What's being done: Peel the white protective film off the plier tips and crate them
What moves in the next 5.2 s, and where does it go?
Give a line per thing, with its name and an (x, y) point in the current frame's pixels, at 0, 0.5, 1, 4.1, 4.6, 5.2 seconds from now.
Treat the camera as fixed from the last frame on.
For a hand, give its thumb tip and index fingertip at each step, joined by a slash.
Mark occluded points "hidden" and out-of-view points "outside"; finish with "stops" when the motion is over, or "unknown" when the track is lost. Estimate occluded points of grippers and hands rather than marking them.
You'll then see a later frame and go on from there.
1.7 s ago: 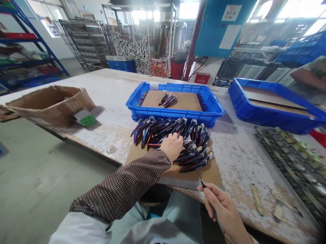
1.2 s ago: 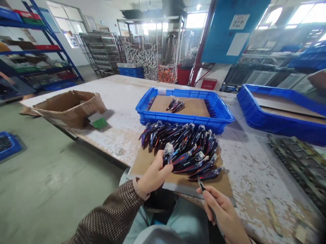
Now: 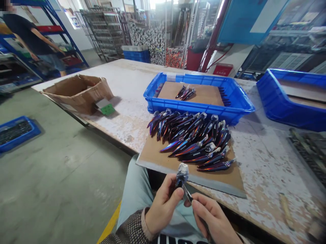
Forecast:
small metal craft knife: (190, 197) (191, 205) (195, 197) (230, 152) (211, 173) (201, 177)
dark iridescent lure with white tip: (181, 178) (180, 186) (181, 193) hidden hidden hidden
small bunch of dark lures with white tips: (186, 93) (186, 93) (186, 93) (183, 119) (182, 203) (175, 205)
left hand: (183, 190)/(185, 183) (181, 198)/(184, 189) (179, 208)/(184, 197) (186, 120)/(190, 109) (196, 212)/(198, 189) (179, 212)/(184, 198)
right hand: (191, 199)/(186, 211) (192, 207)/(183, 217) (196, 199)/(187, 206) (229, 152)/(220, 154) (199, 172)/(198, 165) (189, 183)/(187, 179)

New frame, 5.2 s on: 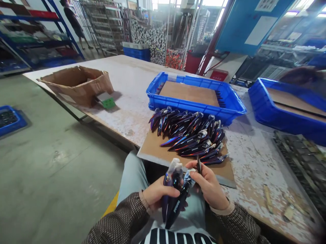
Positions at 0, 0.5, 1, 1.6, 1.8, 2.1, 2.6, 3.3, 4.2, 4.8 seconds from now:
small metal craft knife: (199, 166) (198, 182) (182, 195) (179, 198) (179, 201) (184, 198) (198, 191) (218, 156) (186, 178) (181, 185)
small bunch of dark lures with white tips: (176, 190) (169, 186) (165, 180) (165, 186) (164, 190) (166, 196) (164, 204) (183, 142) (169, 166) (167, 174)
left hand: (180, 195)/(183, 185) (179, 191)/(177, 184) (176, 188)/(170, 180) (175, 197)/(171, 180) (174, 200)/(171, 183) (176, 210)/(173, 189) (167, 215)/(165, 202) (196, 143)/(191, 138) (177, 165)/(176, 160) (175, 179)/(173, 171)
right hand: (188, 171)/(186, 169) (194, 181)/(189, 188) (180, 193)/(177, 208) (178, 198)/(177, 216) (179, 202)/(178, 220) (183, 199)/(183, 215) (203, 191)/(205, 201) (202, 150)/(208, 151) (185, 178)/(181, 187) (180, 186)/(176, 196)

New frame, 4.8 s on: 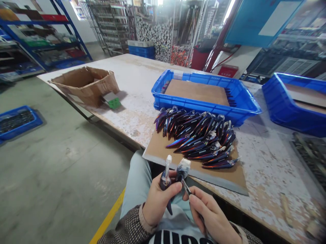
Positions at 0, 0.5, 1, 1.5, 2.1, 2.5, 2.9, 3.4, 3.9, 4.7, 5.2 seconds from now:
small metal craft knife: (188, 191) (190, 202) (190, 201) (187, 199) (188, 199) (196, 196) (238, 180) (218, 152) (215, 118) (190, 171) (184, 175)
small bunch of dark lures with white tips: (173, 178) (173, 186) (171, 189) (165, 184) (170, 188) (173, 197) (154, 176) (183, 151) (177, 159) (166, 159) (153, 168)
left hand: (182, 184)/(179, 175) (181, 196)/(178, 184) (179, 201)/(177, 190) (172, 188)/(168, 180) (178, 200)/(174, 187) (179, 213)/(178, 198) (163, 187)/(160, 176) (198, 150)/(194, 145) (178, 153)/(183, 158) (171, 160)/(171, 161) (154, 162)/(157, 162)
right hand: (188, 192)/(183, 202) (191, 204)/(185, 214) (190, 204)/(183, 213) (185, 201)/(179, 211) (189, 200)/(183, 209) (194, 200)/(191, 210) (233, 181)/(220, 181) (203, 150)/(207, 149) (206, 117)/(211, 118) (189, 172)/(184, 177) (184, 176)/(180, 181)

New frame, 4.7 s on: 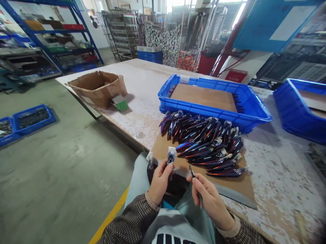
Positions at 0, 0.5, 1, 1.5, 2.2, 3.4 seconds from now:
small metal craft knife: (194, 178) (188, 181) (181, 193) (181, 197) (188, 197) (219, 181)
small bunch of dark lures with white tips: (170, 163) (156, 171) (169, 180) (171, 182) (178, 191) (164, 121)
left hand: (175, 164)/(175, 165) (158, 165)/(160, 165) (169, 180)/(173, 180) (174, 185)/(178, 183) (175, 200)/(181, 192) (169, 119)/(168, 118)
right hand: (193, 178)/(187, 182) (188, 181)/(184, 186) (181, 194)/(177, 203) (181, 196)/(177, 207) (188, 198)/(181, 210) (221, 185)/(212, 185)

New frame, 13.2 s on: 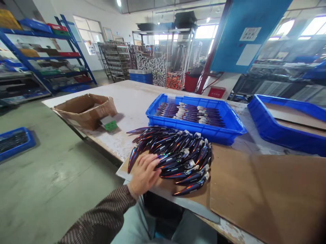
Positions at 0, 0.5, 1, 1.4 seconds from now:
blue plastic crate: (194, 119) (192, 117) (192, 113) (191, 112)
left hand: (158, 168)/(160, 160) (173, 119)/(170, 117) (172, 114)/(169, 111) (169, 121)/(168, 116)

